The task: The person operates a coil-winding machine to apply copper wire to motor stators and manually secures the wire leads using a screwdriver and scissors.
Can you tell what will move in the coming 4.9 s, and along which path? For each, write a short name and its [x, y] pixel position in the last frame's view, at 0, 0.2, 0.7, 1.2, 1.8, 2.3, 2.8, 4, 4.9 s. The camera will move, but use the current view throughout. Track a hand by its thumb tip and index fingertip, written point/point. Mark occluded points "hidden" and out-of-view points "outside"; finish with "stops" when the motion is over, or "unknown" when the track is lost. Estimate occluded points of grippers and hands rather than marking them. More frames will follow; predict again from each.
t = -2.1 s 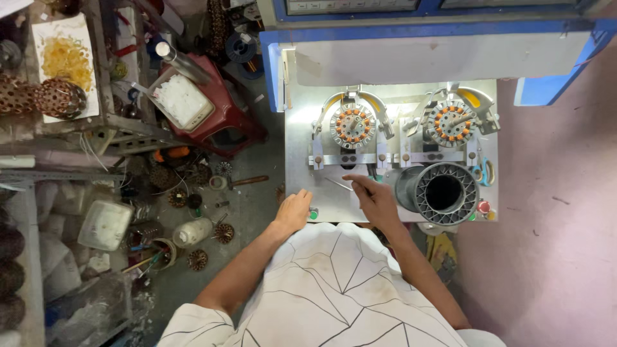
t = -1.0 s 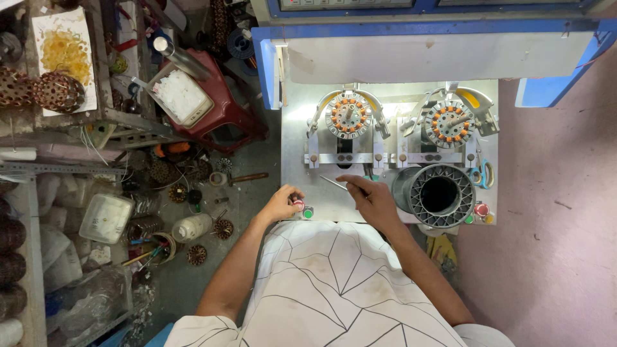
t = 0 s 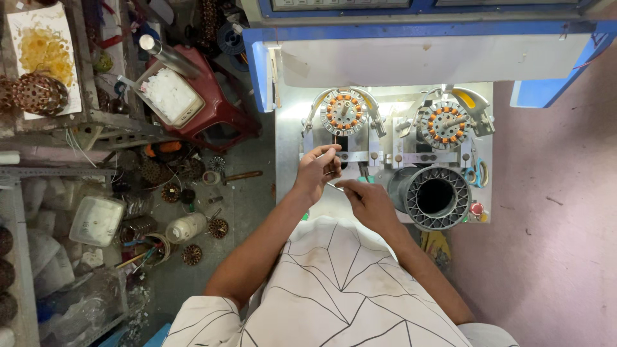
left hand: [332, 150]/[339, 148] [332, 159]/[336, 160] [347, 181]/[347, 181] [337, 179]/[335, 178] [317, 180]/[317, 177] [306, 181]/[306, 176] [296, 179]/[296, 173] [300, 186]/[301, 178] [328, 156]/[325, 149]
right hand: [345, 189]/[337, 182] [345, 195]/[336, 189] [355, 97]/[353, 98] [349, 97]/[349, 99] [378, 100]/[374, 104] [393, 105]/[394, 106] [393, 104]/[386, 105] [385, 102]/[381, 100] [333, 172]/[333, 174]

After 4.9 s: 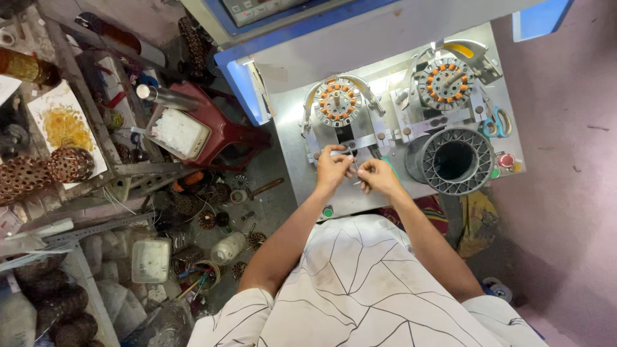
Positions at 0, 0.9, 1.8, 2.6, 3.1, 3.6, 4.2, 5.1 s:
silver hex key: [358, 183] hidden hidden hidden [346, 175] [294, 189] hidden hidden
teal-handled pliers: [384, 160] [384, 160] [384, 160] [384, 160] [384, 160] [374, 184] [235, 219] [73, 122]
left hand: [350, 158]/[344, 151] [343, 129]/[343, 129] [342, 130]/[342, 128] [342, 129]/[340, 127] [347, 152]/[345, 148] [289, 171]/[282, 169] [216, 224]/[242, 215] [213, 268]/[217, 277]
right hand: [359, 171]/[359, 173] [354, 152]/[355, 149] [360, 150]/[363, 143] [359, 151]/[361, 151] [357, 186]/[362, 176] [380, 198]/[387, 182] [235, 220]/[237, 214] [170, 192]/[173, 188]

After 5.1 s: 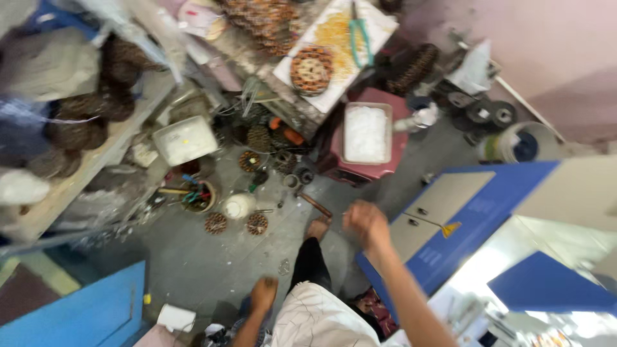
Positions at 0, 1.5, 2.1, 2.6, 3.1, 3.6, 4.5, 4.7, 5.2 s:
left hand: [280, 271]/[272, 277] outside outside outside outside outside outside outside outside
right hand: [357, 215]/[356, 206] outside outside outside outside outside outside outside outside

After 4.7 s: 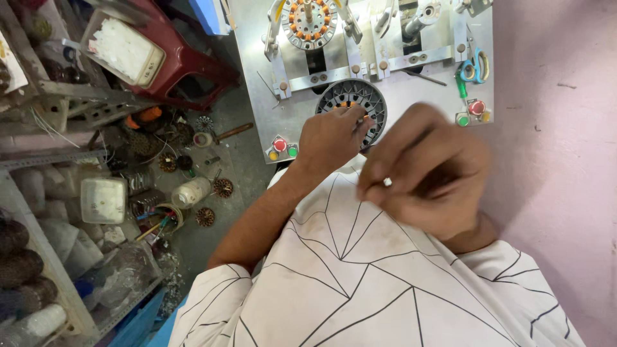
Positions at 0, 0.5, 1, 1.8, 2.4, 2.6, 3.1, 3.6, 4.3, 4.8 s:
copper-wound stator with shaft: [351, 120] [368, 134] [364, 139] [359, 116] [375, 108] [381, 104] [378, 107] [380, 111] [369, 111] [365, 106]
left hand: [372, 122]/[360, 119] [344, 140]/[345, 136] [287, 143]/[289, 143] [332, 141]/[318, 82] [325, 120]/[325, 117] [278, 125]/[279, 123] [266, 109]/[266, 100] [368, 126]/[365, 113] [323, 112]/[324, 114] [301, 120]/[303, 128]
right hand: [371, 192]/[399, 182] [407, 145]/[389, 74] [366, 187]/[358, 95] [349, 155]/[361, 90] [386, 127]/[400, 107] [380, 125]/[385, 112] [354, 120]/[352, 113] [325, 170]/[310, 159] [334, 169]/[309, 148] [345, 125]/[341, 117]

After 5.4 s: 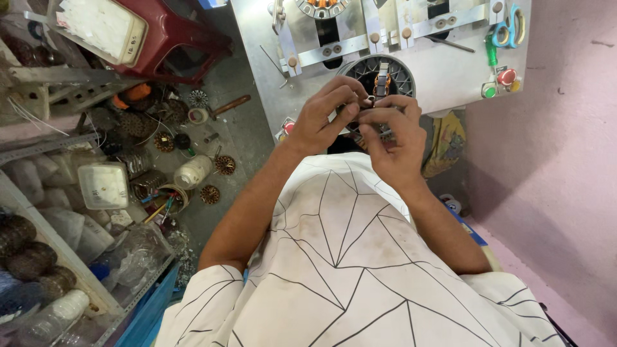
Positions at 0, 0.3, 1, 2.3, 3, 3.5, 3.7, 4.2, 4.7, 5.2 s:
copper-wound stator with shaft: [382, 96] [383, 93] [390, 91] [374, 101] [377, 108] [377, 111] [379, 110] stops
left hand: [359, 107]/[355, 108] [355, 97]/[356, 101] [380, 101]/[378, 109] [382, 114]/[378, 108] [378, 116]/[377, 109] [381, 124]/[377, 117] [381, 124]/[379, 117] [384, 125]/[383, 118] stops
right hand: [363, 124]/[364, 118] [385, 107]/[393, 102] [413, 89]/[422, 83] [414, 97]/[438, 93] [392, 109]/[395, 102] [398, 107]/[401, 105] [397, 122]/[401, 120] [395, 121]/[399, 118] [402, 113]/[406, 111] [399, 130]/[399, 127]

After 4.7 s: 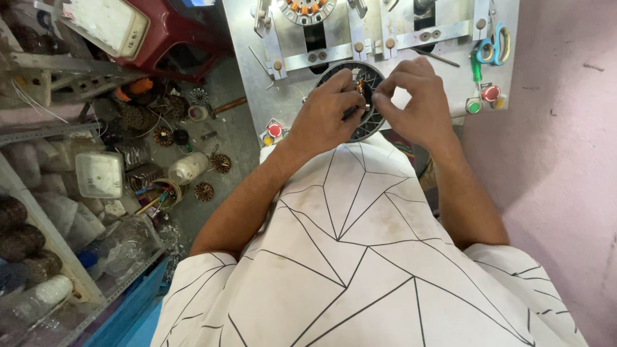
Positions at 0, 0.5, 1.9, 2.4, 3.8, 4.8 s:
copper-wound stator with shaft: [361, 101] [359, 101] [352, 115] [350, 115] [353, 104] [366, 95]
left hand: [360, 113]/[360, 106] [361, 114]/[360, 107] [363, 104]/[364, 92] [370, 96]/[365, 94] [336, 102]/[324, 95] [271, 134]/[271, 133]
right hand: [379, 103]/[382, 101] [375, 119]/[375, 115] [380, 122]/[383, 116] [368, 122]/[368, 113] [368, 104]/[377, 85] [360, 121]/[376, 81]

